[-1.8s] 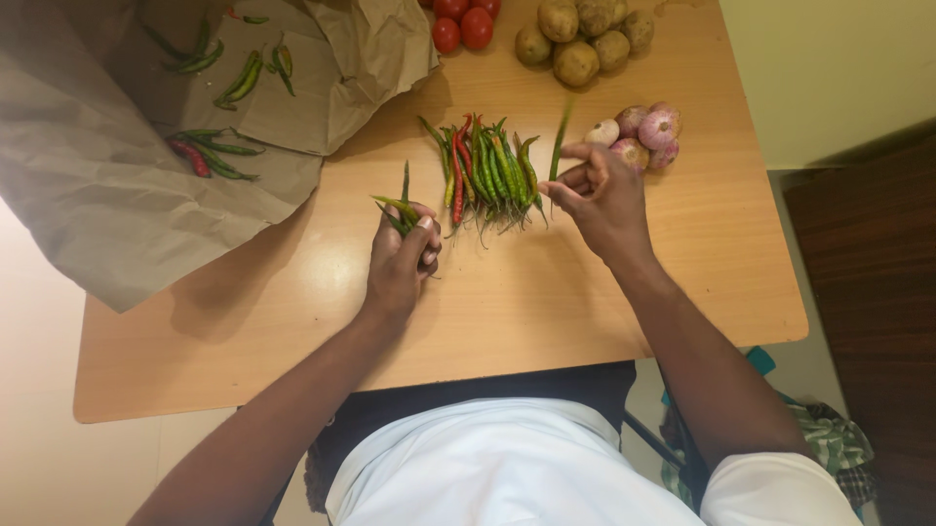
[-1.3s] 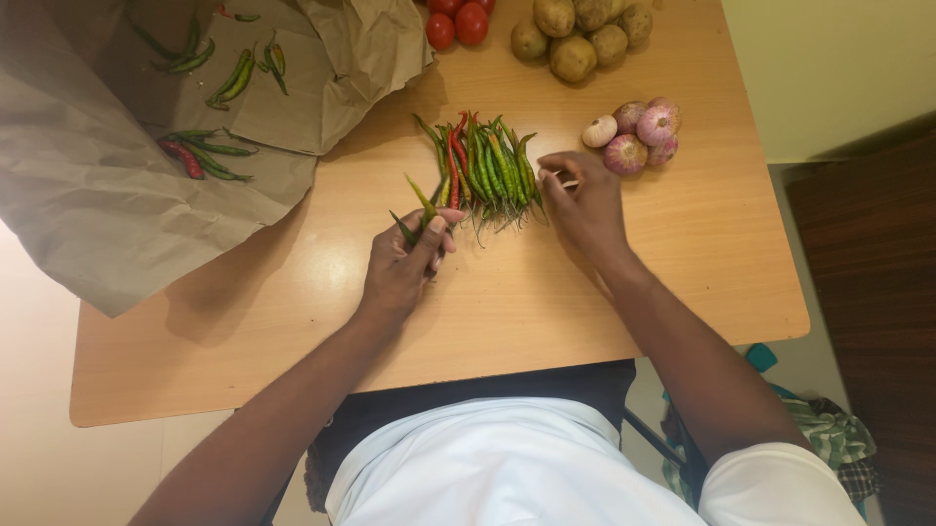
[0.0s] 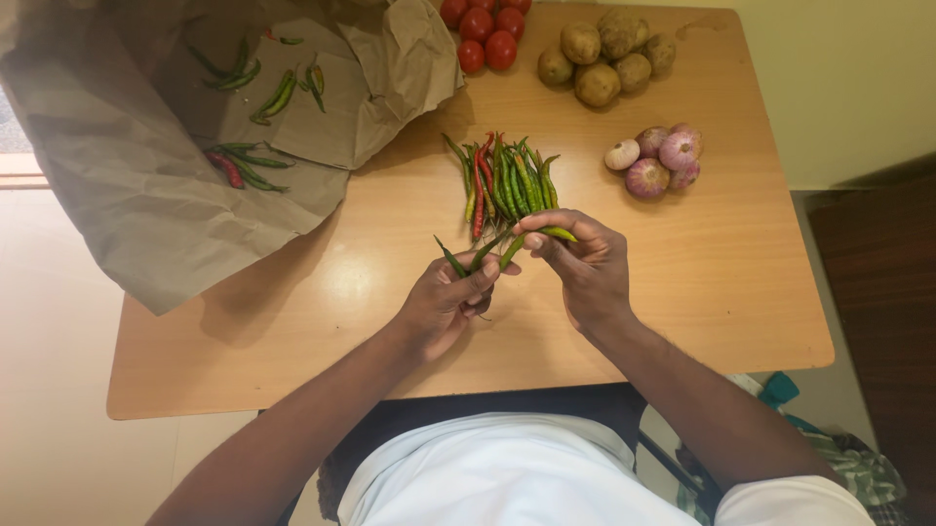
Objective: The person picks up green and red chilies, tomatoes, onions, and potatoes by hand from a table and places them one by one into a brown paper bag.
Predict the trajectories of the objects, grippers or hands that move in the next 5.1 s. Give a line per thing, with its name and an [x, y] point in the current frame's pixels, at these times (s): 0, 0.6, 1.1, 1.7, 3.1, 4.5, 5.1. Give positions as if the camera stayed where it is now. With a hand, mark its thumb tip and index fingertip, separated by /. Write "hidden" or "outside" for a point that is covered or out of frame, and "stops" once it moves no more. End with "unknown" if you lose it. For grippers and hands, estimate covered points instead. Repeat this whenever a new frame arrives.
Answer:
curved light green chili: [532, 234] [521, 236] [512, 228] [525, 243] [519, 218] hidden hidden
long dark green chili: [487, 248] [472, 251] [453, 247] [465, 254] [447, 250] [533, 239] [530, 248]
short dark green chili: [452, 259] [444, 261] [433, 260] [443, 262] [432, 258] [469, 269] [461, 274]
left hand: [495, 263]/[512, 273] [487, 281]/[494, 269] [491, 269]/[472, 273] [487, 273]/[485, 267] [489, 274]/[477, 251] [498, 271]/[512, 276] [500, 283]/[496, 278]
right hand: [530, 243]/[527, 226] [506, 273]/[495, 262] [496, 266]/[488, 257] [505, 260]/[492, 256] [498, 250]/[488, 237] [527, 257]/[517, 249] [509, 278]/[503, 269]

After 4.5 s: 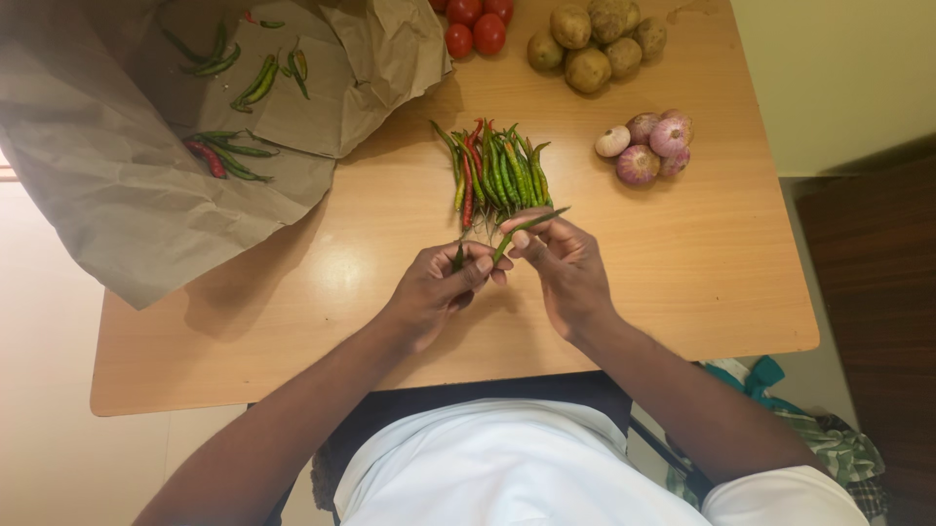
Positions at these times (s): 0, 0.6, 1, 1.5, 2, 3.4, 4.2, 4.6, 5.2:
long dark green chili: [522, 228] [519, 237] [519, 243] [518, 239] [512, 174] hidden hidden hidden hidden
short dark green chili: [458, 259] [449, 263] [450, 262] [454, 271] [425, 219] [503, 237] [505, 238] [506, 239] [499, 167]
left hand: [487, 260]/[501, 265] [489, 273]/[485, 268] [494, 270]/[481, 270] [493, 276]/[493, 276] [432, 223]/[457, 227] [485, 267]/[497, 257] [495, 282]/[489, 276] [496, 276]/[495, 280] [462, 243]/[459, 231]
right hand: [516, 246]/[506, 238] [498, 268]/[491, 259] [500, 261]/[489, 258] [527, 236]/[519, 241] [503, 199]/[514, 165] [497, 264]/[484, 258] [502, 268]/[490, 263] [504, 256]/[490, 253] [499, 176]/[516, 162]

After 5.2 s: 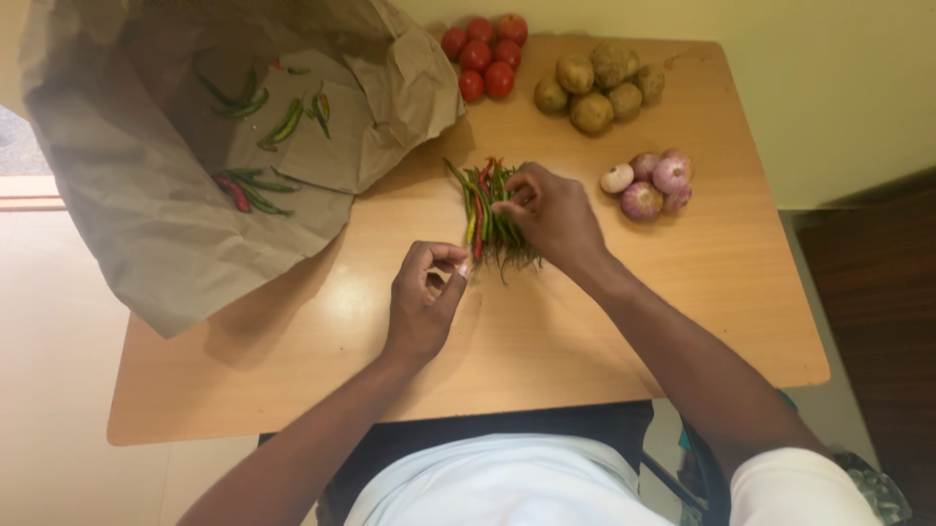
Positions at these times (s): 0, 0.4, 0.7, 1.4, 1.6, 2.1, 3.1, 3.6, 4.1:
long green chili: [216, 92] [216, 92] [216, 92] [216, 92] [216, 92] [220, 95] [227, 101] [423, 189] [583, 268]
curved bright green chili: [252, 107] [252, 107] [252, 107] [252, 107] [252, 107] [252, 107] [236, 110] [418, 211] [569, 291]
small green chili: [249, 86] [249, 86] [249, 86] [249, 86] hidden hidden [221, 112] [412, 220] [508, 291]
left hand: [464, 268]/[461, 257] [458, 260]/[453, 249] [453, 256]/[444, 239] [416, 247]/[356, 192] [417, 245]/[354, 191] [412, 245]/[353, 195] [411, 247]/[354, 196] [370, 220]/[410, 237] [492, 316]/[499, 308]
right hand: [498, 205]/[513, 191] [585, 204]/[582, 199] [559, 222]/[561, 197] [297, 99]/[285, 91] [240, 96]/[216, 88] [251, 84]/[240, 85] [248, 115]/[227, 98] [434, 220]/[422, 204] [550, 286]/[548, 267]

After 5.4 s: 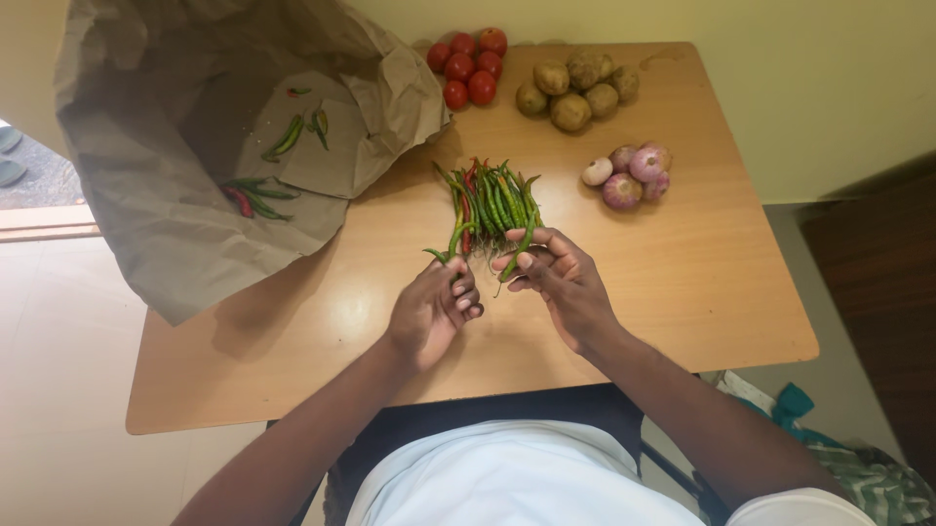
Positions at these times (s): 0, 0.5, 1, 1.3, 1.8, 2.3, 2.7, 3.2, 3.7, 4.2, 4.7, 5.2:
long green chili: [519, 251] [522, 252] [516, 252] [519, 258] [517, 259] [521, 249] [515, 249] [515, 255] [505, 193] hidden hidden hidden
curved bright green chili: [456, 238] [475, 256] [464, 252] [463, 259] [471, 263] [475, 265] [472, 265] [473, 269] [438, 221] [483, 233] [503, 239] [508, 239]
small green chili: [436, 256] [453, 268] [441, 268] [439, 272] [441, 280] [442, 284] [442, 281] [444, 283] [424, 240] [455, 262] [451, 260] [462, 272]
left hand: [451, 261]/[459, 271] [489, 277]/[490, 288] [490, 290]/[480, 287] [491, 299]/[478, 292] [492, 292]/[465, 304] [491, 288]/[479, 297] [489, 287]/[487, 294] [485, 288]/[491, 292] [441, 251]/[450, 248] [472, 264]/[488, 251] [469, 261]/[490, 268] [483, 280]/[495, 271]
right hand: [524, 261]/[510, 237] [506, 279]/[497, 273] [510, 277]/[507, 268] [529, 259]/[520, 259] [520, 264]/[513, 260] [501, 283]/[491, 279] [515, 260]/[504, 251] [526, 262]/[512, 247] [503, 222]/[513, 191] [490, 256]/[478, 251] [515, 244]/[498, 234] [496, 274]/[483, 273]

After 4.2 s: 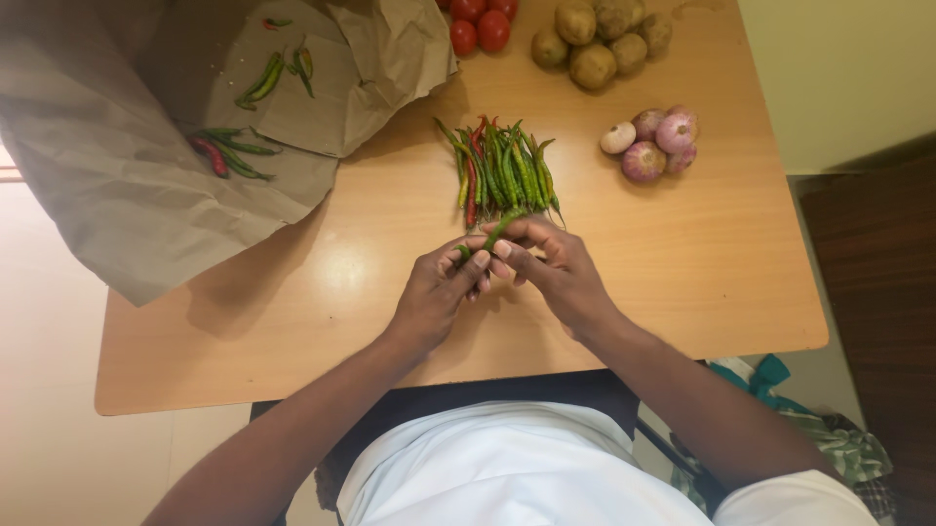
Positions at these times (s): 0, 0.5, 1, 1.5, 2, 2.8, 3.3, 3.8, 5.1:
curved bright green chili: [500, 228] [522, 237] [528, 238] [546, 248] [538, 249] [523, 263] [524, 257] [515, 235] [498, 175]
small green chili: [464, 253] [460, 251] [471, 265] [465, 273] [471, 281] [471, 287] [462, 276] [457, 279] [509, 251]
left hand: [483, 257]/[501, 241] [480, 254]/[502, 261] [496, 276]/[508, 264] [498, 282]/[506, 273] [503, 288]/[516, 275] [507, 290]/[523, 285] [508, 296]/[502, 285] [503, 286]/[497, 277] [506, 278]/[500, 231]
right hand: [504, 250]/[490, 241] [534, 239]/[514, 225] [511, 272]/[495, 268] [514, 277]/[500, 272] [514, 284]/[495, 278] [523, 265]/[518, 252] [530, 266]/[518, 266] [511, 272]/[499, 261] [507, 272]/[503, 259]

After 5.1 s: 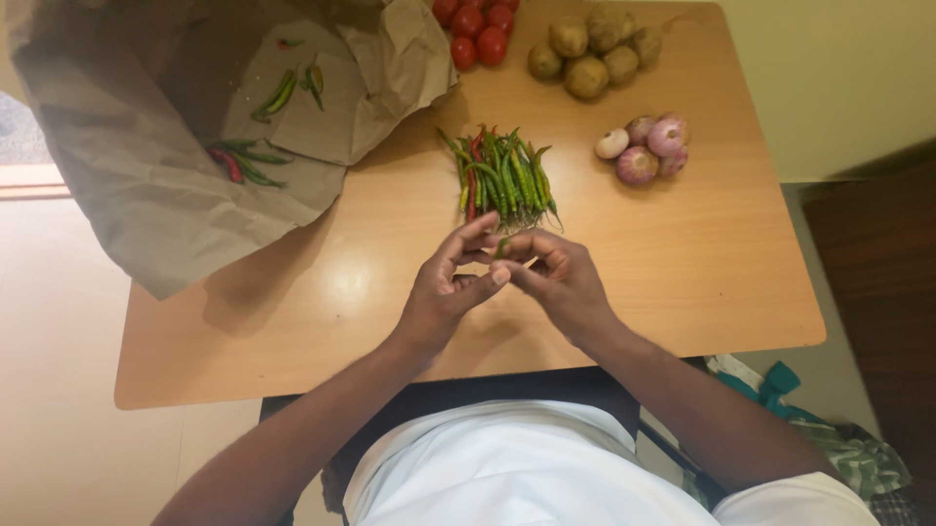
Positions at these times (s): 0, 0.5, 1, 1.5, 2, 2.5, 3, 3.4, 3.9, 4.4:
pile of green and red chilies: [503, 177] [503, 177] [503, 177] [503, 177] [503, 177] [503, 177] [491, 179] [484, 176] [480, 184] [479, 195]
small green chili: [503, 248] [525, 243] [521, 254] [513, 263] [526, 190] hidden hidden hidden hidden hidden
left hand: [499, 273]/[494, 229] [501, 274]/[505, 276] [502, 287]/[497, 284] [498, 292]/[481, 293] [462, 243]/[458, 231] [447, 240]/[446, 231] [430, 228]/[429, 219] [443, 240]/[441, 215] [467, 253]/[453, 201] [453, 231]/[434, 188]
right hand: [501, 268]/[497, 256] [510, 275]/[500, 268] [525, 264]/[526, 272] [523, 254]/[509, 253] [529, 222]/[541, 192] [551, 158]/[557, 157] [508, 201]/[511, 151] [481, 227]/[481, 168] [483, 237]/[481, 181] [491, 238]/[492, 185]

